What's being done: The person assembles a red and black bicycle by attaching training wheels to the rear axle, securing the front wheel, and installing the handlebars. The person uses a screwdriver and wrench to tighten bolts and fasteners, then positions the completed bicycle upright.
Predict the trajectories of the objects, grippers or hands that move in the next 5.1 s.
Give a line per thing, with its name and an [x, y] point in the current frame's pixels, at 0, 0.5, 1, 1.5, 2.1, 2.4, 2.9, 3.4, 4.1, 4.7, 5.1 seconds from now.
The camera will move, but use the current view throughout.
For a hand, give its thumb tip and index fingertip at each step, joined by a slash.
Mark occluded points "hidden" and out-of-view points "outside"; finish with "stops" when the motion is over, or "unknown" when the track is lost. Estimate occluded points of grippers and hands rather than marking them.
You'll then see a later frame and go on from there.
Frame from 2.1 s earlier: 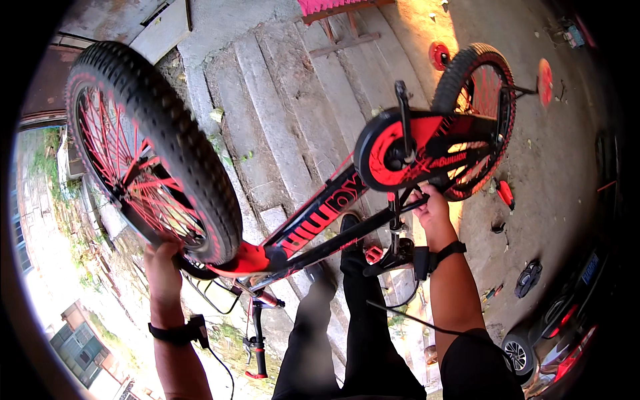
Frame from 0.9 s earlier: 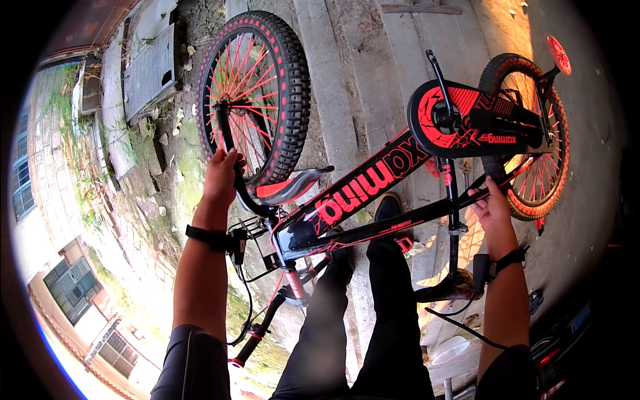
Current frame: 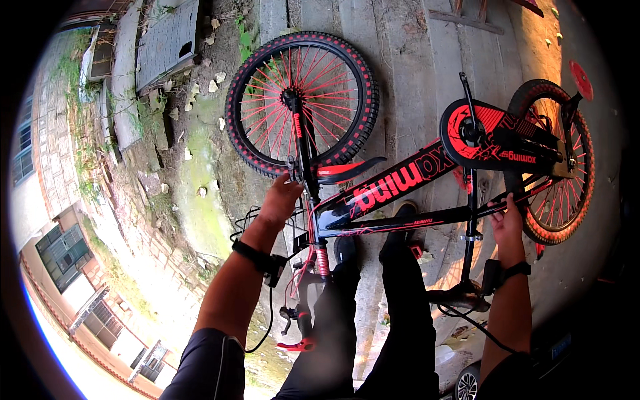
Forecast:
red and black bicycle: [400, 183] [402, 180] [404, 180] [404, 180] [402, 178] [411, 184] [433, 185] [475, 202] [523, 181] [576, 153] [573, 149]
left hand: [300, 193]/[296, 180] [269, 324]/[276, 306] [300, 340]/[299, 326] [297, 328]/[299, 321] [283, 328]/[286, 321] [258, 338]/[262, 333] [186, 354]/[187, 348] [103, 376]/[94, 363] unknown
right hand: [510, 193]/[503, 199] [509, 195]/[502, 198] [494, 225]/[496, 220] [471, 292]/[473, 290] [470, 307]/[477, 295] [481, 317]/[489, 302] [516, 328]/[526, 311] [552, 345]/[558, 331] unknown

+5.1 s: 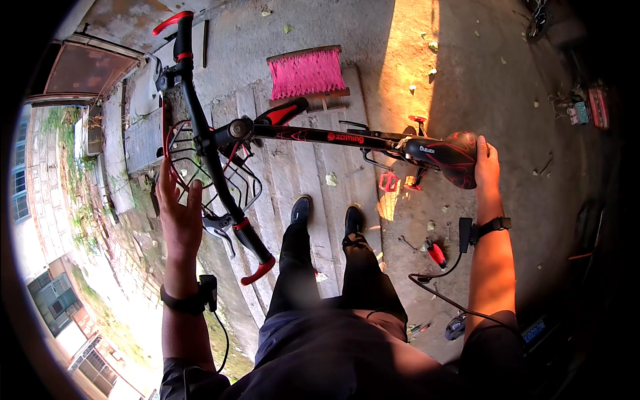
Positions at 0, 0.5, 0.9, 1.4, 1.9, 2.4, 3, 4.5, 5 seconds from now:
small metal bolt: hidden hidden hidden hidden hidden hidden hidden [162, 193] [98, 220]
left hand: [194, 184]/[167, 159] [178, 235]/[155, 222] [204, 283]/[189, 275] [189, 298]/[184, 292] [177, 266]/[174, 261] [158, 247]/[157, 242] [152, 246]/[153, 241] [154, 239]/[154, 234] [97, 222]/[96, 218]
right hand: [481, 136]/[481, 141] [480, 141]/[484, 138] [467, 191]/[470, 193] [281, 258]/[289, 257] [208, 224]/[213, 224] [229, 177]/[231, 177] [231, 171]/[233, 171] [163, 194]/[162, 192] [101, 220]/[98, 218]

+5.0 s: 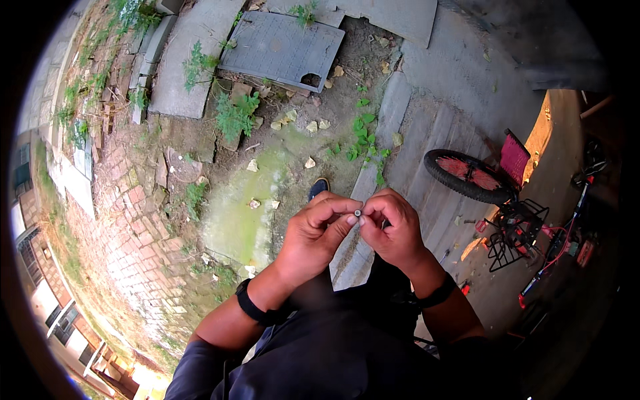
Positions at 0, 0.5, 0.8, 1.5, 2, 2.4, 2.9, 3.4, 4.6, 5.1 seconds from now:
small metal bolt: [357, 213] [350, 246] [355, 250] [369, 250] [375, 257] [375, 259] [367, 264] [361, 270] [385, 282] [450, 323]
left hand: [355, 220]/[360, 208] [347, 254]/[351, 247] [353, 260]/[355, 251] [358, 259]/[360, 242] [363, 262]/[367, 248] [364, 271]/[365, 257] [365, 277]/[364, 266] [360, 282]/[354, 276] [377, 275]/[377, 273] [445, 315]/[441, 317]
right hand: [362, 215]/[368, 211] [355, 243]/[360, 239] [362, 252]/[367, 247] [377, 257]/[380, 251] [382, 263]/[387, 257] [386, 260]/[385, 254] [378, 260]/[370, 255] [370, 267]/[362, 268] [398, 291]/[401, 280] [459, 325]/[462, 322]

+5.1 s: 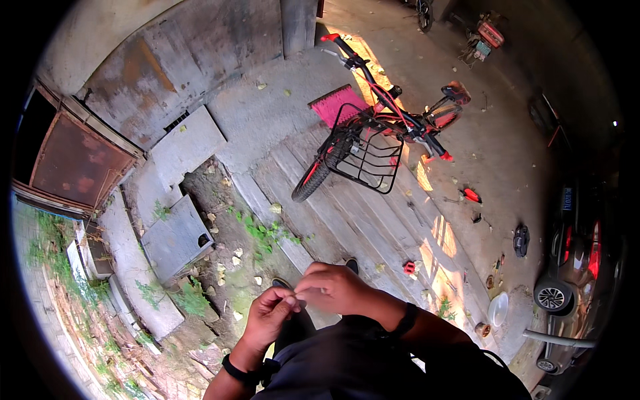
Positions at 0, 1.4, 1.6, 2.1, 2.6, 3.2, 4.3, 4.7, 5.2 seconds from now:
red and black bicycle: [395, 122] [395, 122] [395, 122] [382, 126] [384, 123] stops
small metal bolt: [299, 299] [333, 95] [334, 82] [329, 76] [327, 79] [322, 80] [330, 73] [330, 62] hidden
left hand: [289, 298]/[293, 300] [324, 97]/[325, 95] [326, 85]/[327, 83] [326, 78]/[328, 77] [323, 79]/[326, 79] [318, 80]/[321, 79] [331, 75]/[327, 72] [338, 69]/[340, 59] [341, 65]/[343, 59]
right hand: [304, 294]/[302, 291] [487, 38]/[475, 24] [412, 41]/[408, 39] [360, 65]/[354, 71] [348, 61]/[342, 69] [347, 62]/[336, 69] stops

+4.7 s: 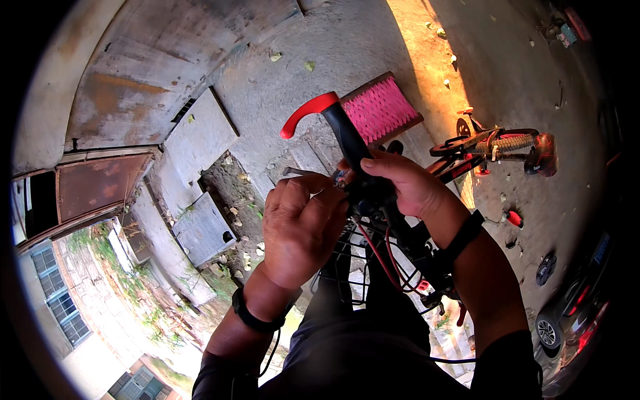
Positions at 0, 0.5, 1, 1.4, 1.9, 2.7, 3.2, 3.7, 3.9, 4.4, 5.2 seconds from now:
left hand: [334, 205]/[338, 194] [342, 196]/[345, 189] [344, 194]/[353, 186] [347, 191]/[349, 185] [347, 192]/[351, 187] [307, 217]/[306, 205] [319, 245]/[314, 234] [314, 267]/[307, 254] [309, 272]/[304, 261] [309, 310]/[305, 306] [284, 271]/[285, 267]
right hand: [365, 162]/[344, 162] [362, 159]/[342, 164] [361, 157]/[345, 163] [362, 156]/[347, 163] [366, 157]/[345, 162] [361, 171]/[343, 163] [368, 166]/[350, 162] [367, 172]/[357, 152] [368, 169]/[359, 146] [371, 156]/[360, 133] [418, 180]/[428, 139]

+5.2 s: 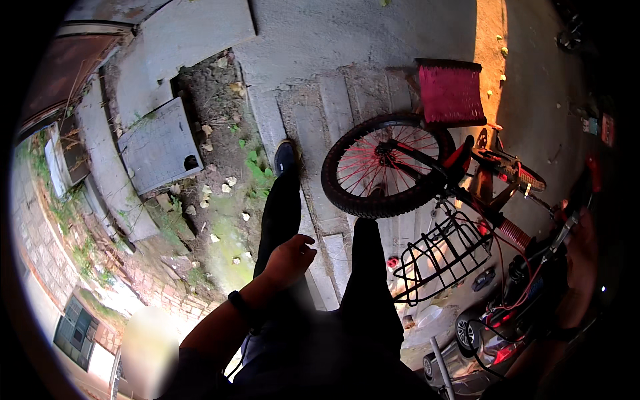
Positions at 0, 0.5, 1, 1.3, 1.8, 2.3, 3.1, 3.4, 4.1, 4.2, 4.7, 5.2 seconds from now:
red and black bicycle: [480, 185] [481, 187] [482, 189] [482, 188] [480, 189] [481, 169] stops
left hand: [310, 251]/[306, 243] [308, 214]/[311, 209] [306, 212]/[309, 208] [305, 211]/[308, 207] [301, 215]/[303, 210] [262, 238]/[260, 230] [310, 306]/[306, 296] [307, 320]/[302, 307] [316, 340]/[313, 325] [327, 345]/[326, 331] [381, 350]/[382, 342] [409, 344]/[409, 338]
right hand: [565, 236]/[569, 201] [570, 242]/[574, 213] [574, 238]/[577, 213] [571, 241]/[581, 210] [573, 242]/[575, 207] [566, 259]/[571, 231] [422, 324]/[423, 316] [367, 345]/[376, 331] [347, 356]/[349, 348] [351, 359]/[352, 350] [380, 366]/[385, 362] [412, 363]/[412, 358]

